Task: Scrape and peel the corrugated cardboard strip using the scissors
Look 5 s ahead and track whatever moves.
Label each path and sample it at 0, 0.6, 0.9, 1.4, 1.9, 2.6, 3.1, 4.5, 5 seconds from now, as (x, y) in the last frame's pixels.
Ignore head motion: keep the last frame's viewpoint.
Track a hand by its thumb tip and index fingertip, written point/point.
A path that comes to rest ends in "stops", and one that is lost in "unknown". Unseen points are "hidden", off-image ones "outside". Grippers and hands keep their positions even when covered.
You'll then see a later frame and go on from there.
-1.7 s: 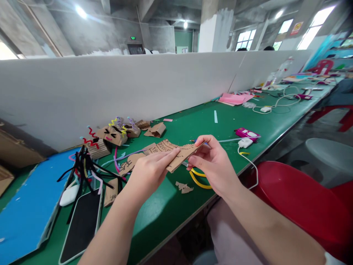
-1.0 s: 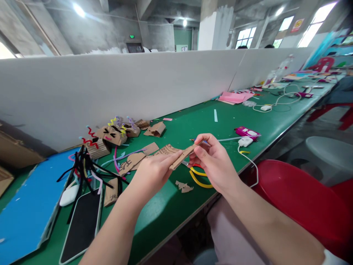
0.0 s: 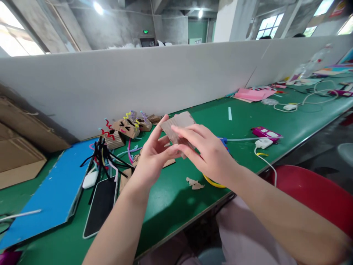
corrugated cardboard strip: (178, 128) (170, 133) (171, 135) (172, 135) (173, 134) (173, 136) (170, 138) (169, 140) (169, 141)
left hand: (179, 146)/(168, 116) (159, 131)/(182, 135) (163, 133)/(186, 138) (166, 134)/(190, 140) (168, 135)/(191, 140) (171, 136)/(187, 141) (160, 134)/(181, 133) (155, 138)/(181, 133) (159, 138)/(180, 137)
right hand: (182, 145)/(170, 130) (186, 155)/(177, 147) (185, 161)/(182, 151) (185, 162)/(186, 155) (189, 160)/(187, 154) (193, 156)/(191, 161) (195, 159)/(192, 159) (202, 164)/(198, 162) (204, 163)/(199, 163)

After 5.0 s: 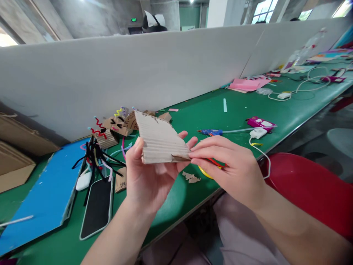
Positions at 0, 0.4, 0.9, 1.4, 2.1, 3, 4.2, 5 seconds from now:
corrugated cardboard strip: (157, 137) (156, 138) (160, 140) (160, 143) (161, 144) (163, 144) (164, 140) (173, 166)
left hand: (144, 134)/(168, 132) (144, 135)/(169, 132) (138, 132)/(170, 134) (139, 134)/(171, 137) (142, 135)/(172, 140) (146, 136)/(175, 140) (148, 134)/(175, 136) (161, 173)/(178, 163)
right hand: (197, 158)/(191, 159) (193, 162)/(190, 160) (202, 155)/(193, 157) (196, 166)/(189, 168) (199, 166)/(192, 165) (198, 166)/(192, 168) (197, 157)/(193, 162) (197, 199)/(193, 188)

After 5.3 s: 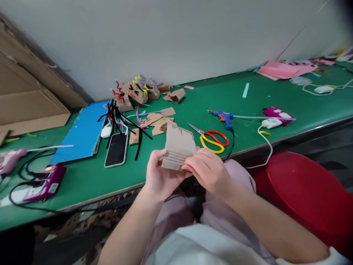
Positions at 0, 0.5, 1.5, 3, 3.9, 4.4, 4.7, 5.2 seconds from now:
corrugated cardboard strip: (178, 143) (177, 153) (160, 159) (171, 157) (172, 157) (168, 157) (168, 156) (171, 156)
left hand: (167, 150)/(183, 147) (173, 172)/(185, 175) (167, 182)/(177, 193) (174, 182)/(177, 181) (176, 183)/(179, 183) (173, 179)/(177, 177) (174, 180)/(178, 178) (175, 177)/(180, 176)
right hand: (185, 166)/(186, 168) (178, 179)/(180, 183) (176, 168)/(175, 167) (183, 164)/(181, 168) (190, 160)/(187, 164) (184, 176)/(181, 173) (184, 172)/(182, 175) (190, 174)/(187, 172)

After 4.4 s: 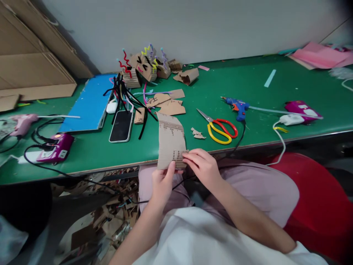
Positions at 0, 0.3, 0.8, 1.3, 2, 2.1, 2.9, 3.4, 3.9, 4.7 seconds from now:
corrugated cardboard strip: (172, 140) (173, 139) (175, 138) (179, 141) (185, 140) (183, 137) (157, 126) (160, 127) (163, 129) (165, 132)
left hand: (175, 162)/(179, 161) (175, 162)/(179, 161) (177, 160)/(182, 159) (180, 163)/(184, 165) (186, 163)/(188, 164) (185, 161)/(186, 160) (185, 153)/(188, 141) (189, 155)/(192, 144) (190, 157)/(195, 151) (190, 158)/(193, 149)
right hand: (187, 160)/(183, 157) (187, 157)/(184, 158) (193, 159)/(189, 157) (216, 148)/(212, 147) (206, 147)/(201, 145) (197, 155)/(189, 148) (187, 148)/(181, 139) (188, 146)/(187, 143) (188, 146)/(190, 146) (188, 152)/(190, 146)

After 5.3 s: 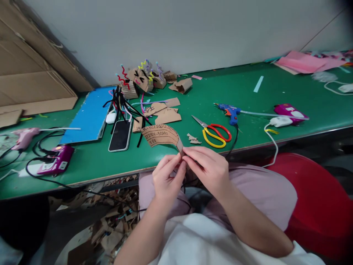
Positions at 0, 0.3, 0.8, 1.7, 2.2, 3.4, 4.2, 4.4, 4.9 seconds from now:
corrugated cardboard strip: (164, 135) (161, 138) (162, 137) (163, 136) (165, 135) (169, 138) (185, 147) (177, 147) (161, 155)
left hand: (184, 165)/(186, 155) (183, 164)/(186, 154) (183, 164)/(186, 154) (183, 164)/(186, 157) (185, 164)/(187, 158) (186, 167)/(188, 163) (183, 172)/(182, 171) (173, 171)/(171, 172) (156, 184)/(151, 181)
right hand: (190, 158)/(183, 152) (189, 160)/(180, 155) (189, 159)/(181, 155) (190, 161)/(181, 156) (191, 157)/(186, 160) (190, 154)/(189, 149) (214, 137)/(212, 138) (222, 150)/(220, 151) (228, 143)/(224, 137)

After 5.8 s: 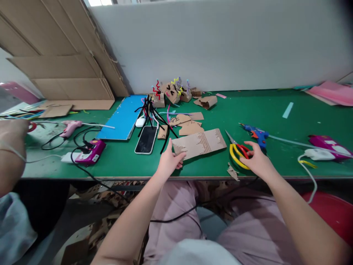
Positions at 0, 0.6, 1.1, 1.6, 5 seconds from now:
corrugated cardboard strip: (199, 144) (204, 138) (204, 138) (204, 138) (199, 170)
red and yellow scissors: (238, 152) (243, 170) (275, 172) (307, 217) (239, 215)
left hand: (187, 154)/(174, 141) (156, 126)/(153, 123) (232, 172)/(233, 157) (219, 190)/(223, 185) (206, 186)/(205, 163)
right hand: (240, 157)/(245, 144) (238, 178)/(239, 160) (258, 181)/(266, 163) (286, 226)/(269, 206) (245, 230)/(227, 232)

